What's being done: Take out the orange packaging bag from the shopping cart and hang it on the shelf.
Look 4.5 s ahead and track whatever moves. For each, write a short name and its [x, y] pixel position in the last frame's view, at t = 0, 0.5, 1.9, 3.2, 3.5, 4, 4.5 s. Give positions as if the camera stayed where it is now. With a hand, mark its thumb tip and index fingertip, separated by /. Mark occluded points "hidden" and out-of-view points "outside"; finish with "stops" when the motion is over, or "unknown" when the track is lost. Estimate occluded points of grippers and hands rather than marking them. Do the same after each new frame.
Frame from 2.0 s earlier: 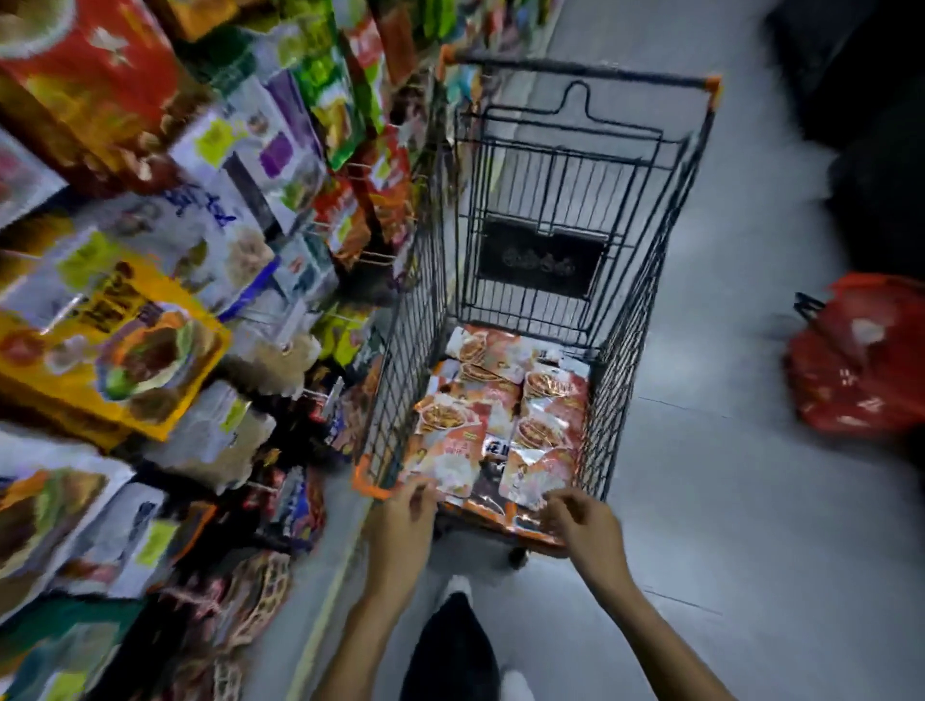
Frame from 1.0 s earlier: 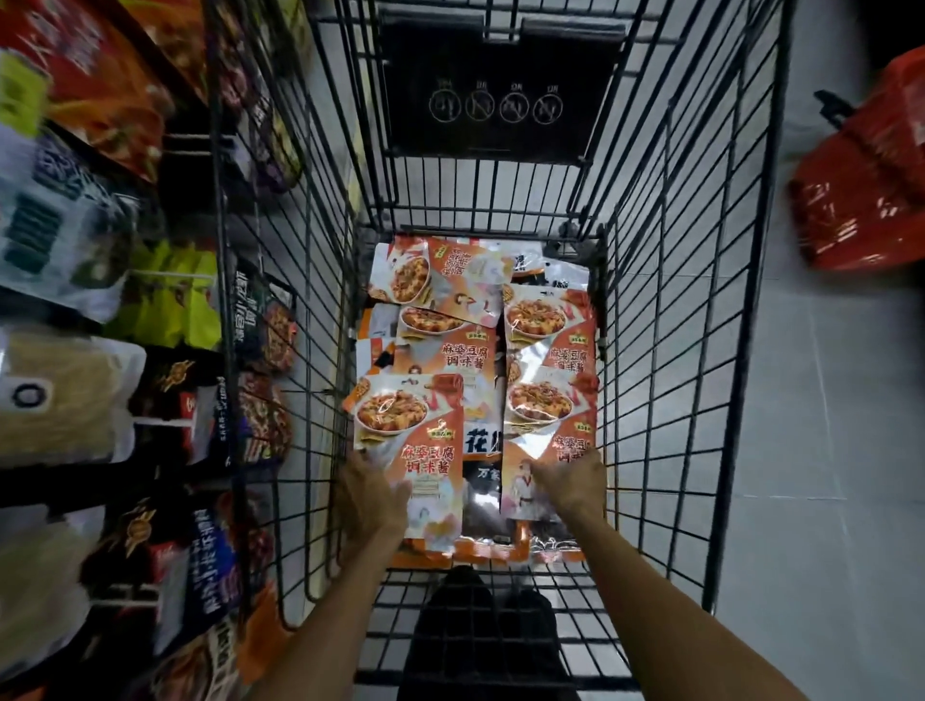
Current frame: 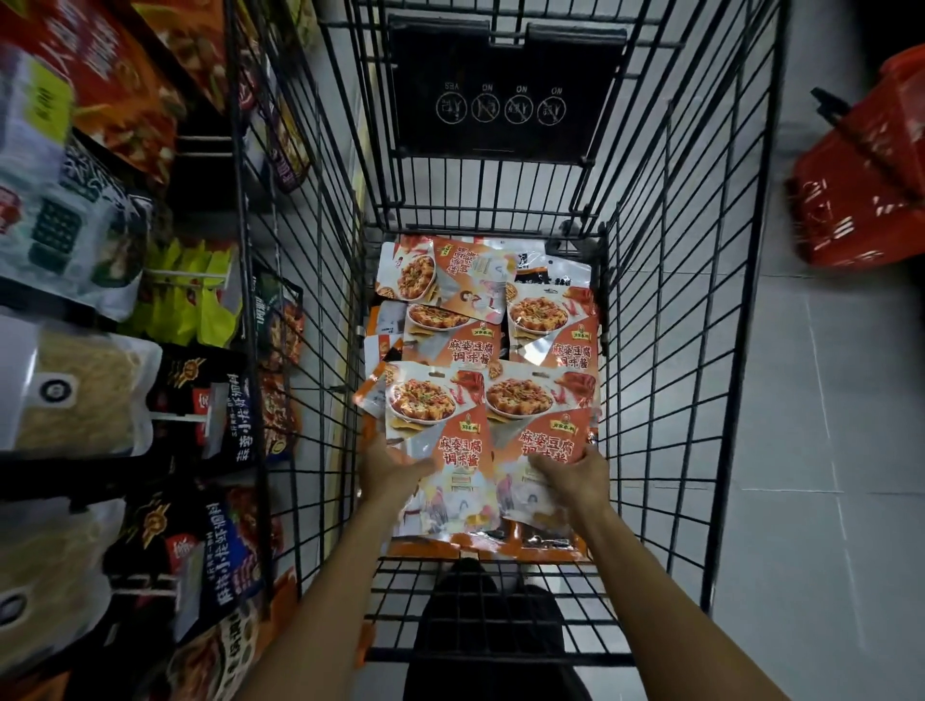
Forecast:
orange mapo tofu sauce packet: [438, 448] [368, 434] hidden hidden hidden hidden hidden
orange mapo tofu sauce packet: [539, 445] [548, 408] hidden hidden hidden hidden hidden
left hand: [442, 459]/[411, 439] [370, 450]/[322, 485] unknown
right hand: [530, 457]/[552, 450] [554, 424]/[570, 419] unknown

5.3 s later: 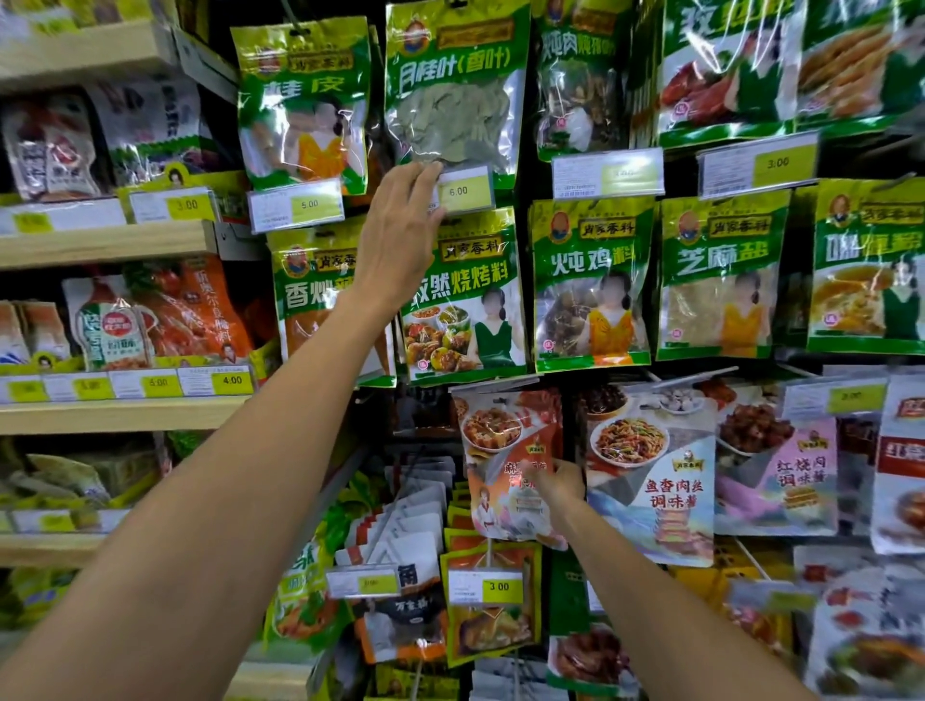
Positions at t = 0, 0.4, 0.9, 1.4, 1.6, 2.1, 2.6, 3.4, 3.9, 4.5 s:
orange mapo tofu sauce packet: [510, 465] [509, 461] [522, 443] stops
left hand: [438, 206]/[428, 160] [439, 204]/[430, 162] [647, 390]/[638, 381] outside outside outside outside outside outside outside
right hand: [518, 463]/[532, 466] [544, 472]/[551, 456] [790, 524]/[769, 533] outside outside unknown

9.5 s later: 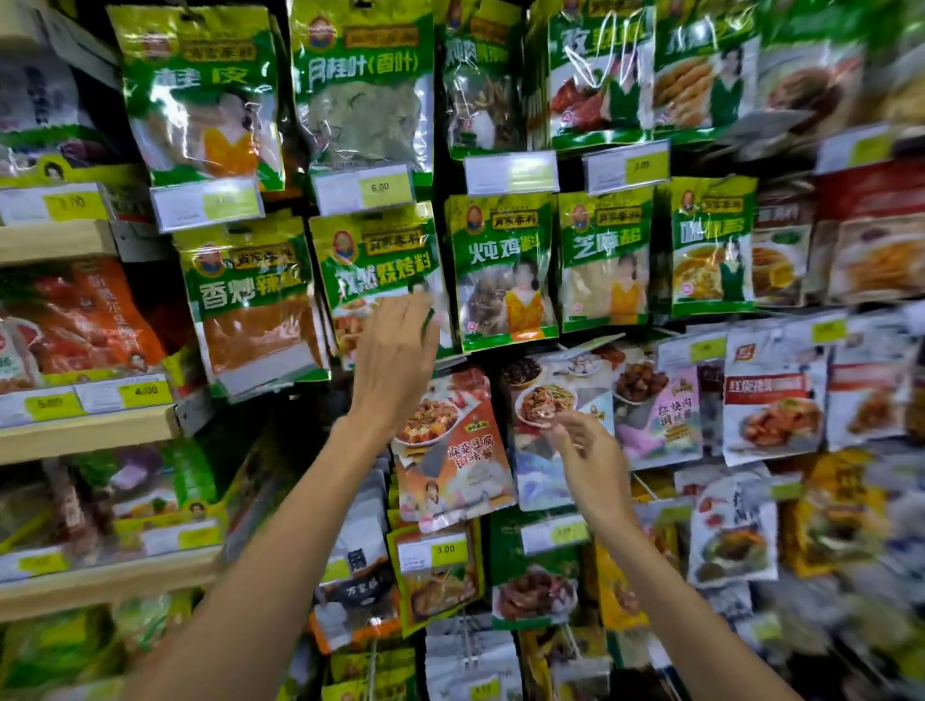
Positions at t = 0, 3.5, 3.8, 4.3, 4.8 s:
left hand: [434, 314]/[430, 303] outside outside outside outside
right hand: [557, 425]/[554, 414] outside outside outside outside

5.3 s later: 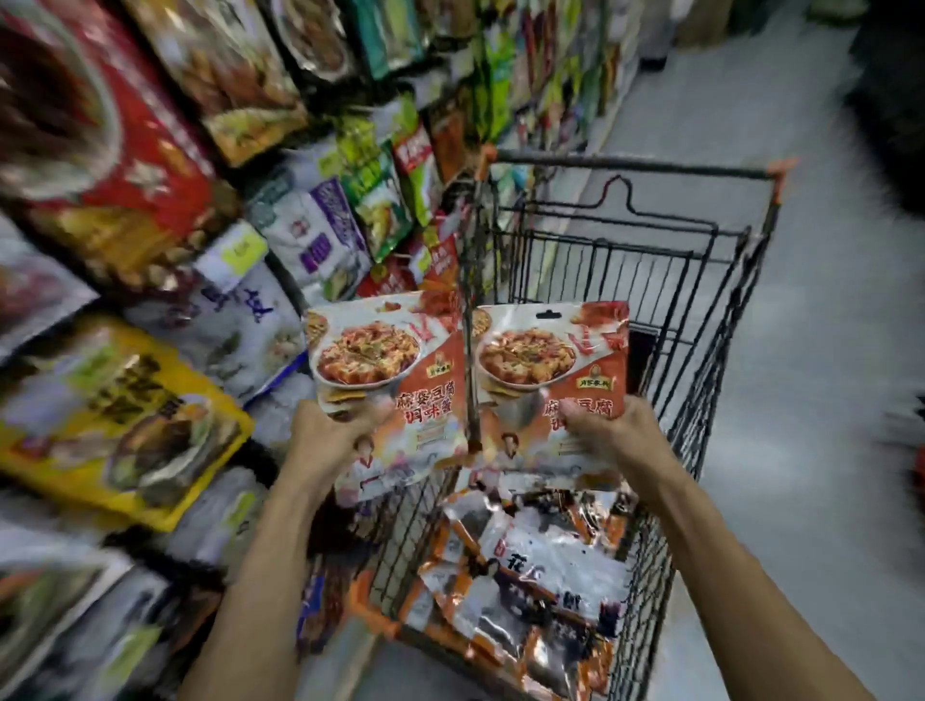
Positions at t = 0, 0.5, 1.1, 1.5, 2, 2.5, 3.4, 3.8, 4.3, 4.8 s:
right hand: [559, 409]/[565, 411] outside unknown

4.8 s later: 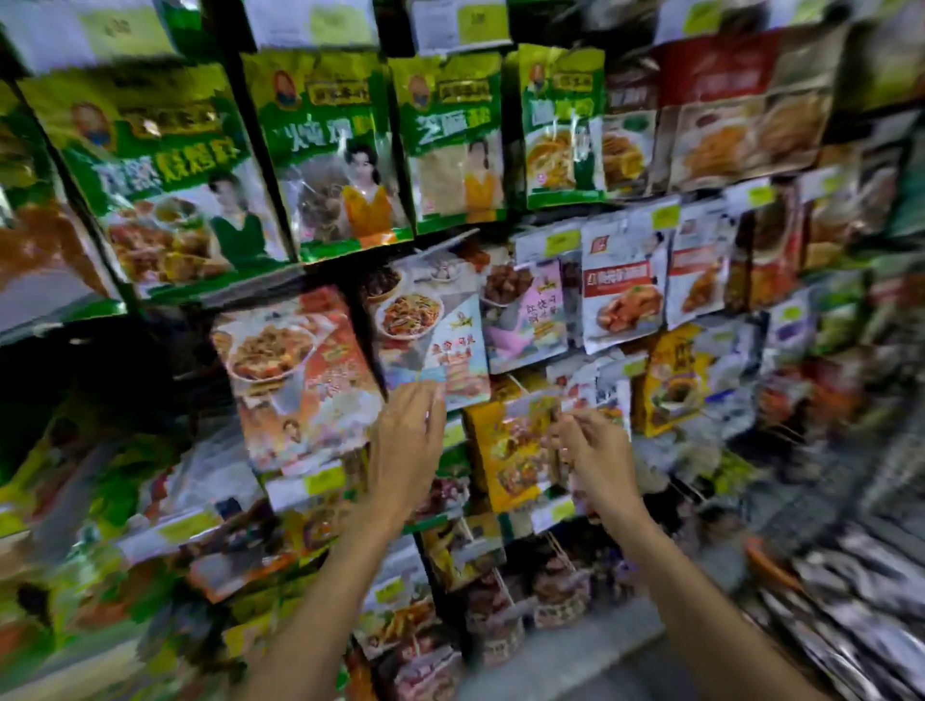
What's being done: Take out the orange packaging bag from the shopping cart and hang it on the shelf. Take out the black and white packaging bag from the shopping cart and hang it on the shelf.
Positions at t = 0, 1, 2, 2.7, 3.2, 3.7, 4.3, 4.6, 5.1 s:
black and white peppercorn packet: hidden outside [871, 642] [856, 615] [859, 509] [762, 406] [429, 498] [153, 636] [9, 560]
black and white peppercorn packet: hidden outside outside outside outside [882, 421] [568, 442] [376, 519] [247, 466]
left hand: [439, 392]/[444, 401] [869, 575]/[876, 581] [867, 665]/[823, 608] [844, 624]/[816, 596] [853, 518]/[826, 519] [747, 416]/[716, 421] [422, 501]/[386, 522] [150, 625]/[100, 683] outside
right hand: [561, 414]/[549, 423] outside outside outside outside [889, 428]/[879, 435] [577, 439]/[573, 438] [390, 515]/[388, 496] [257, 460]/[264, 442]

